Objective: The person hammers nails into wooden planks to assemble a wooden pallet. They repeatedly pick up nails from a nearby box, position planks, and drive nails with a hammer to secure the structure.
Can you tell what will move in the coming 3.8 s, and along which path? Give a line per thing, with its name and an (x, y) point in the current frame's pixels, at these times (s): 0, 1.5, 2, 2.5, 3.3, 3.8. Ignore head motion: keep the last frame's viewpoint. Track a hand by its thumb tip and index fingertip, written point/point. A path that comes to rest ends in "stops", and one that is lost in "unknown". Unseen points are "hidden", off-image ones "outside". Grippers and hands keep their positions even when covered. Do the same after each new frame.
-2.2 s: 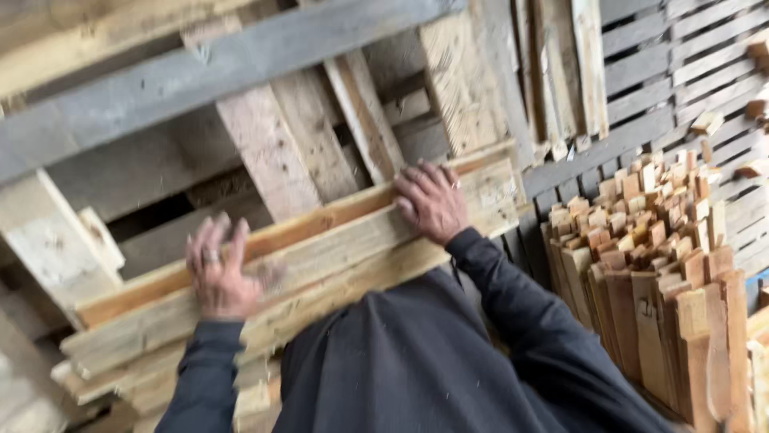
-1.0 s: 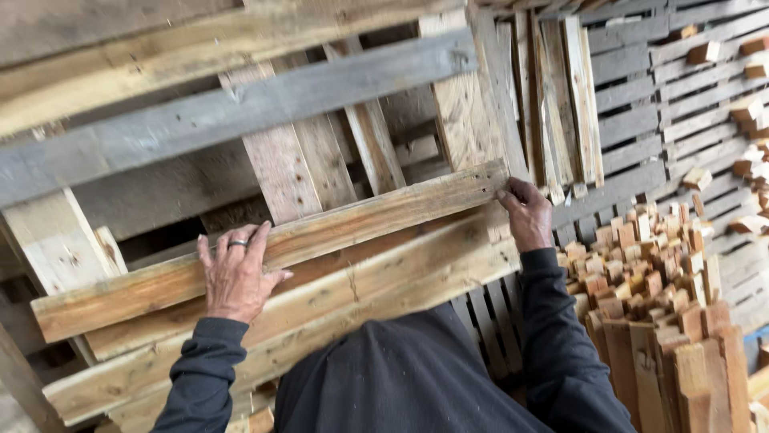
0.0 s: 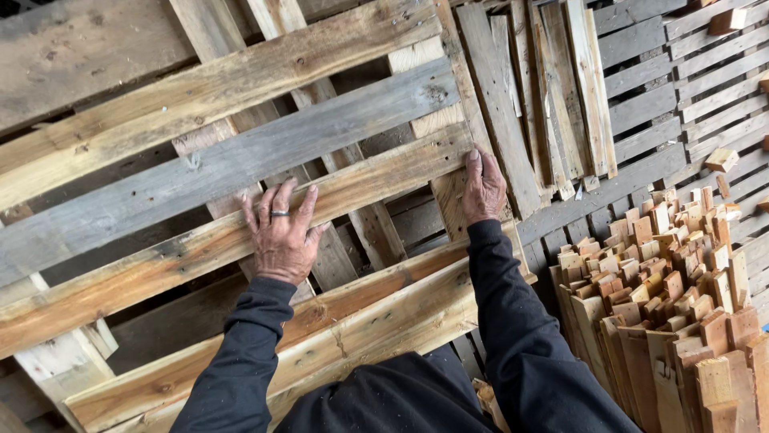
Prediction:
pale cream plank: (306, 356) (273, 348) (278, 341) (317, 311) (256, 299) (269, 337)
left hand: (329, 231)/(316, 189) (321, 355)/(291, 314) (320, 351)/(285, 312) (317, 333)/(278, 303) (330, 315)/(275, 266) (318, 349)/(275, 308)
right hand: (475, 154)/(475, 144) (487, 220)/(493, 196) (472, 243)/(476, 235) (470, 237)/(476, 231) (471, 212)/(488, 184) (486, 240)/(501, 212)

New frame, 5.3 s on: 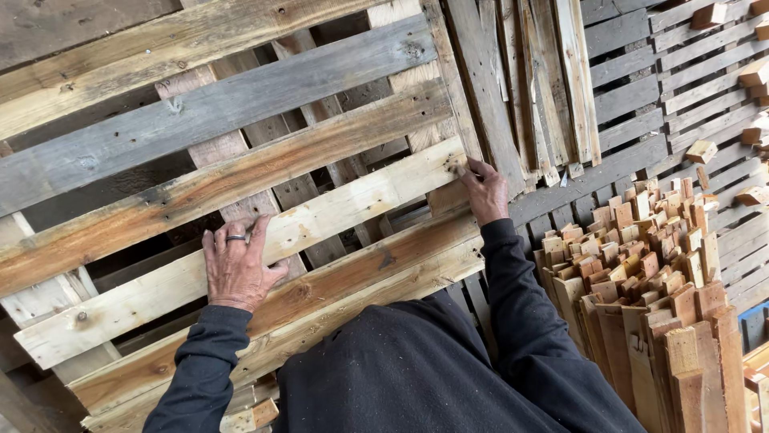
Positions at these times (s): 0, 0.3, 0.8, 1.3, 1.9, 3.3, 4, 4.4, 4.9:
orange-brown knotty plank: (288, 300) (288, 300) (288, 300) (288, 299) (276, 287) stops
left hand: (290, 266)/(266, 216) (287, 262)/(264, 214) (283, 254)/(262, 208) (348, 292)/(334, 249) (337, 274)/(321, 245) (321, 263)/(288, 241) (260, 261)/(248, 222) (265, 262)/(250, 222) (347, 283)/(342, 246)
right hand: (460, 167)/(469, 157) (460, 163)/(465, 154) (456, 158)/(459, 149) (486, 208)/(482, 203) (467, 198)/(465, 196) (473, 175)/(474, 163) (460, 156)/(461, 150) (462, 155)/(462, 147) (473, 207)/(473, 200)

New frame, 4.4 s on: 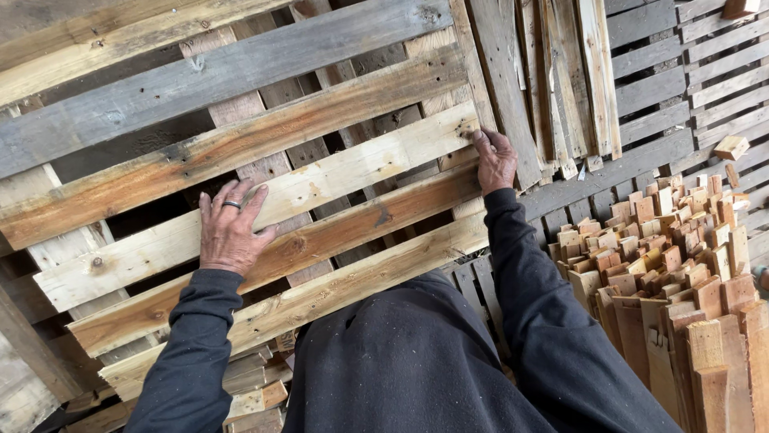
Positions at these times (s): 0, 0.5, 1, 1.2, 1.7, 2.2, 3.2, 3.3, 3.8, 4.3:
pale cream plank: (264, 203) (273, 204) (273, 204) (273, 204) (273, 204) (261, 200) (250, 215) stops
orange-brown knotty plank: (286, 254) (288, 255) (287, 249) (291, 243) (278, 247) (271, 262) stops
left hand: (279, 229)/(265, 188) (360, 255)/(355, 216) (355, 246)/(354, 213) (358, 238)/(358, 207) (359, 238)/(341, 206) (372, 177)/(358, 147) (385, 149)/(366, 120) (385, 149)/(367, 120) (360, 136)/(341, 94) (361, 134)/(346, 94)
right hand: (478, 127)/(479, 120) (489, 182)/(489, 176) (486, 178)/(487, 172) (486, 172)/(488, 164) (486, 163)/(484, 159) (466, 115)/(469, 111) (461, 92)/(460, 91) stops

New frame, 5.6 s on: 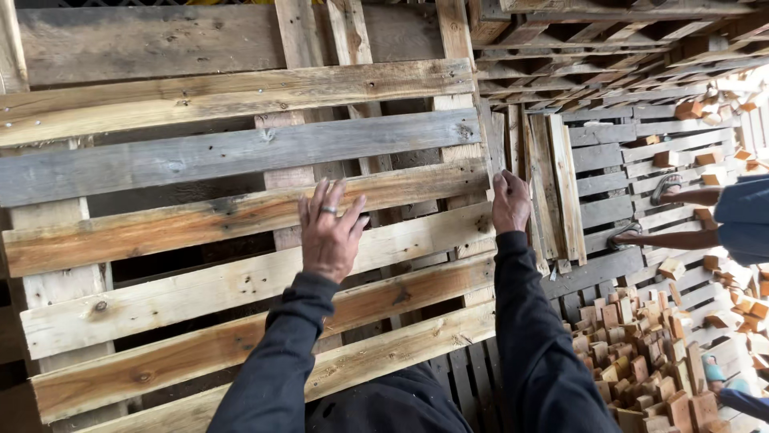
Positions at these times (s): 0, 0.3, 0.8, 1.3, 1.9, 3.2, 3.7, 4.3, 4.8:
orange-grey plank with dark stain: (258, 212) (258, 218) (262, 220) (251, 214) (190, 143) stops
left hand: (366, 224)/(363, 201) (406, 220)/(402, 184) (400, 219)/(403, 193) (408, 210)/(404, 179) outside outside outside outside outside
right hand: (497, 173)/(501, 169) (480, 178)/(482, 179) (481, 180)/(478, 181) (488, 173)/(490, 169) (132, 320)/(129, 316) outside outside outside outside

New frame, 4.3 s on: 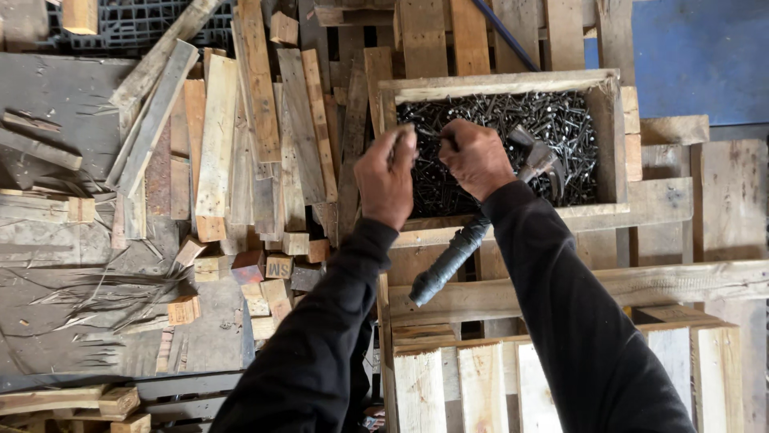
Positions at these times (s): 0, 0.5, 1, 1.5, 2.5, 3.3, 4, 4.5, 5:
handful of nails: (406, 140) (468, 133) (453, 147) (424, 150) (447, 158) (510, 266) outside outside outside
left hand: (413, 136)/(414, 131) (472, 100)/(480, 120) (442, 106)/(461, 125) (413, 106)/(440, 111) (427, 112)/(454, 136) (525, 248)/(526, 233) outside outside outside
right hand: (445, 140)/(444, 140) (467, 146)/(468, 141) (503, 97)/(476, 94) (451, 169)/(459, 149) (468, 147)/(463, 140) (497, 262)/(491, 256) outside outside outside

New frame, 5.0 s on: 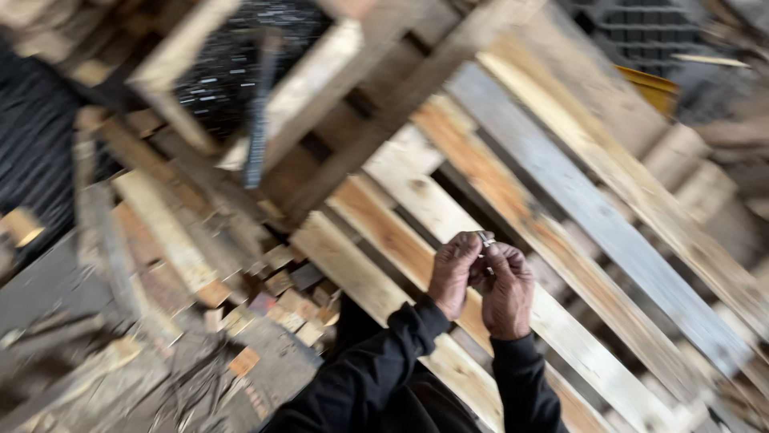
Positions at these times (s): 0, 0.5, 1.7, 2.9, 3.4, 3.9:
claw hammer with wrapped handle: (260, 111) (261, 103) outside outside outside outside
handful of nails: (478, 243) (259, 178) (689, 351) (677, 342) (692, 319) (692, 319)
left hand: (475, 241)/(484, 244) (258, 170)/(264, 166) (703, 365)/(691, 357) (688, 352)/(691, 349) (711, 326)/(694, 327) (710, 323)/(694, 322)
right hand: (493, 251)/(486, 253) (274, 130)/(274, 141) outside outside outside outside

